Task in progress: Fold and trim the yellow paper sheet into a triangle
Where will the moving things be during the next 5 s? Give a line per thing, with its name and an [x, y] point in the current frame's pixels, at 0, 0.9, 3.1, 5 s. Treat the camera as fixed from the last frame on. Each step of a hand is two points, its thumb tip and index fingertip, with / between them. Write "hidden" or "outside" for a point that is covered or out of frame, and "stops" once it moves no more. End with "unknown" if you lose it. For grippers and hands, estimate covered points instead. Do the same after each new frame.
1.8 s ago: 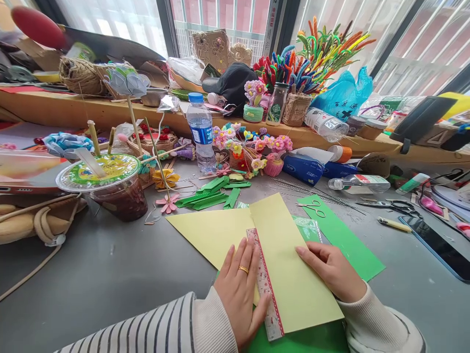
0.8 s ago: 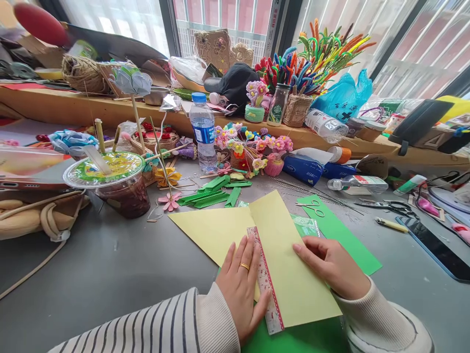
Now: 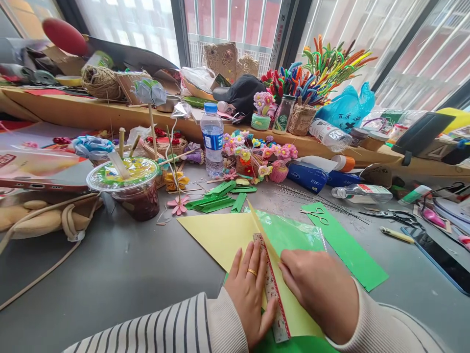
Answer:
yellow paper strip: [283, 279] [281, 275] [298, 278] [306, 272]
pink patterned ruler: [272, 287] [272, 288] hidden [284, 304]
right hand: [291, 267]/[292, 279] [294, 268]/[296, 286] [330, 329]/[326, 337] [365, 302]/[360, 308]

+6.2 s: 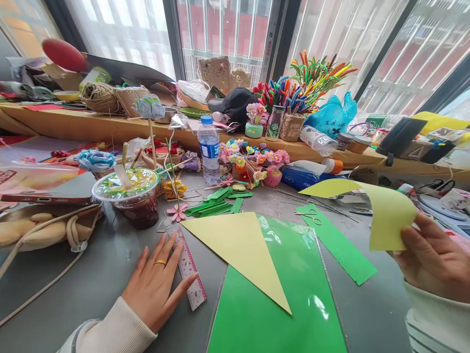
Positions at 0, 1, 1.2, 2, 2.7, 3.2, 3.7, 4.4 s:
yellow folded paper triangle: [241, 247] [250, 247] [262, 236] [260, 241] [261, 244] [260, 244] [264, 241] [272, 244]
yellow paper strip: [371, 201] [325, 228] stops
pink patterned ruler: [189, 269] [197, 247] stops
left hand: [193, 275]/[183, 243] [219, 260]/[241, 243] [223, 234]/[226, 215] [263, 249]/[263, 243] [266, 255]/[265, 249] [266, 256]/[265, 251] [259, 245]/[238, 211] [263, 234]/[245, 217]
right hand: [393, 227]/[387, 210] [267, 249]/[265, 256] [277, 240]/[276, 249] [284, 239]/[283, 247] [288, 237]/[291, 250] [298, 231]/[293, 230] [303, 228]/[300, 232] [315, 228]/[306, 228]

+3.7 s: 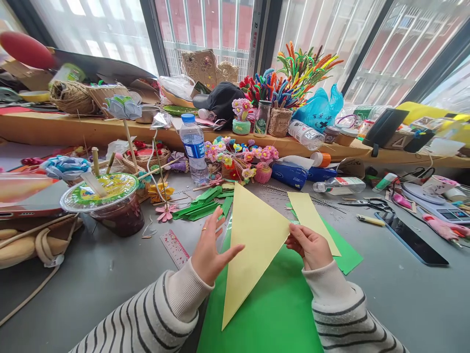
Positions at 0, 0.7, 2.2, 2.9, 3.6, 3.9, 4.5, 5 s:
yellow folded paper triangle: [253, 240] [260, 243] [244, 220] [246, 229] [234, 228] [240, 282] [213, 204] [265, 254]
left hand: [246, 245]/[226, 212] [249, 235]/[234, 217] [253, 249]/[254, 249] [260, 260]/[261, 252] [231, 230]/[239, 225] [238, 235]/[246, 221] [196, 203]/[197, 194] [239, 273]/[251, 260]
right hand: [290, 226]/[287, 229] [300, 225]/[292, 225] [277, 241]/[276, 247] [270, 246]/[275, 254] [288, 223]/[265, 249] [269, 256]/[263, 260] [284, 231]/[275, 235] [277, 241]/[270, 245]

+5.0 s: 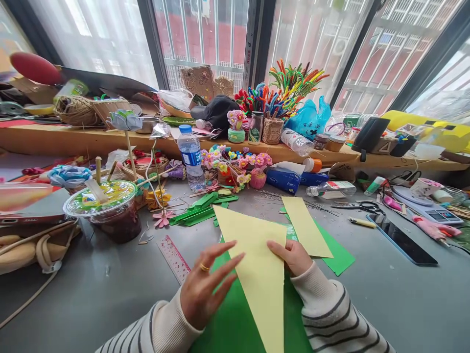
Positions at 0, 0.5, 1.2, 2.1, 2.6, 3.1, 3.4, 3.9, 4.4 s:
yellow folded paper triangle: [258, 257] [233, 230] [211, 222] [213, 222] [214, 223] [214, 225] [212, 224] stops
yellow paper strip: [306, 227] [298, 211] [275, 195] [287, 202] [306, 220] stops
small silver scissors: hidden hidden hidden hidden hidden hidden [284, 201] [272, 246] [271, 245]
left hand: [232, 273]/[242, 261] [244, 250]/[246, 250] [228, 240]/[229, 237] [229, 242]/[232, 239] stops
right hand: [269, 242]/[263, 248] [285, 220]/[282, 228] [294, 218]/[285, 210] [287, 210]/[286, 205] [280, 212]/[278, 206] [278, 208]/[278, 203] [285, 194]/[286, 195] [285, 247]/[279, 242] [272, 248]/[277, 256]

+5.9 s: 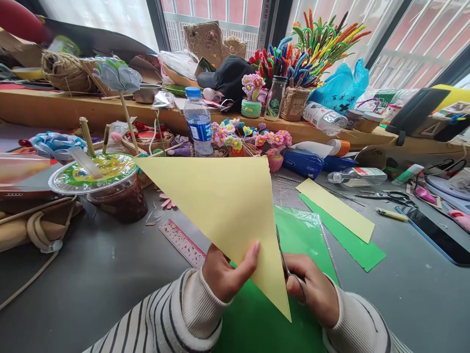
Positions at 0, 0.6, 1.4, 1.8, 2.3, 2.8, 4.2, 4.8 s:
yellow folded paper triangle: [231, 210] [231, 214] [233, 220] [238, 222] [235, 222] [238, 225] [221, 214] [218, 215]
left hand: [258, 244]/[259, 226] [261, 248]/[262, 232] [259, 249]/[260, 228] [261, 251]/[265, 238] [261, 250]/[266, 228] [235, 224]/[236, 210] [247, 235]/[252, 226] [246, 237]/[250, 225]
right hand: [285, 281]/[287, 293] [282, 275]/[284, 293] [277, 273]/[287, 291] [279, 273]/[274, 289] [280, 273]/[271, 290] [278, 270]/[276, 287] [285, 268]/[268, 287] [286, 266]/[268, 285]

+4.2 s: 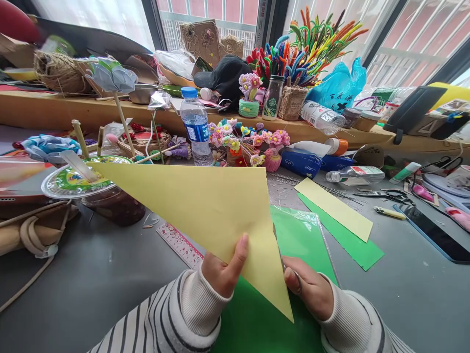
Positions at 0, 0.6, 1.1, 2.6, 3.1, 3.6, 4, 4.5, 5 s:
yellow folded paper triangle: [219, 216] [216, 217] [216, 218] [227, 223] [225, 226] [226, 227] stops
left hand: [245, 237]/[250, 227] [244, 239]/[248, 226] [246, 241]/[251, 229] [250, 243]/[254, 227] [250, 244]/[255, 231] [251, 246]/[255, 233] stops
right hand: [283, 270]/[267, 289] [284, 267]/[266, 287] [286, 266]/[263, 282] [288, 266]/[272, 282] [286, 266]/[262, 275] [286, 264]/[260, 271] stops

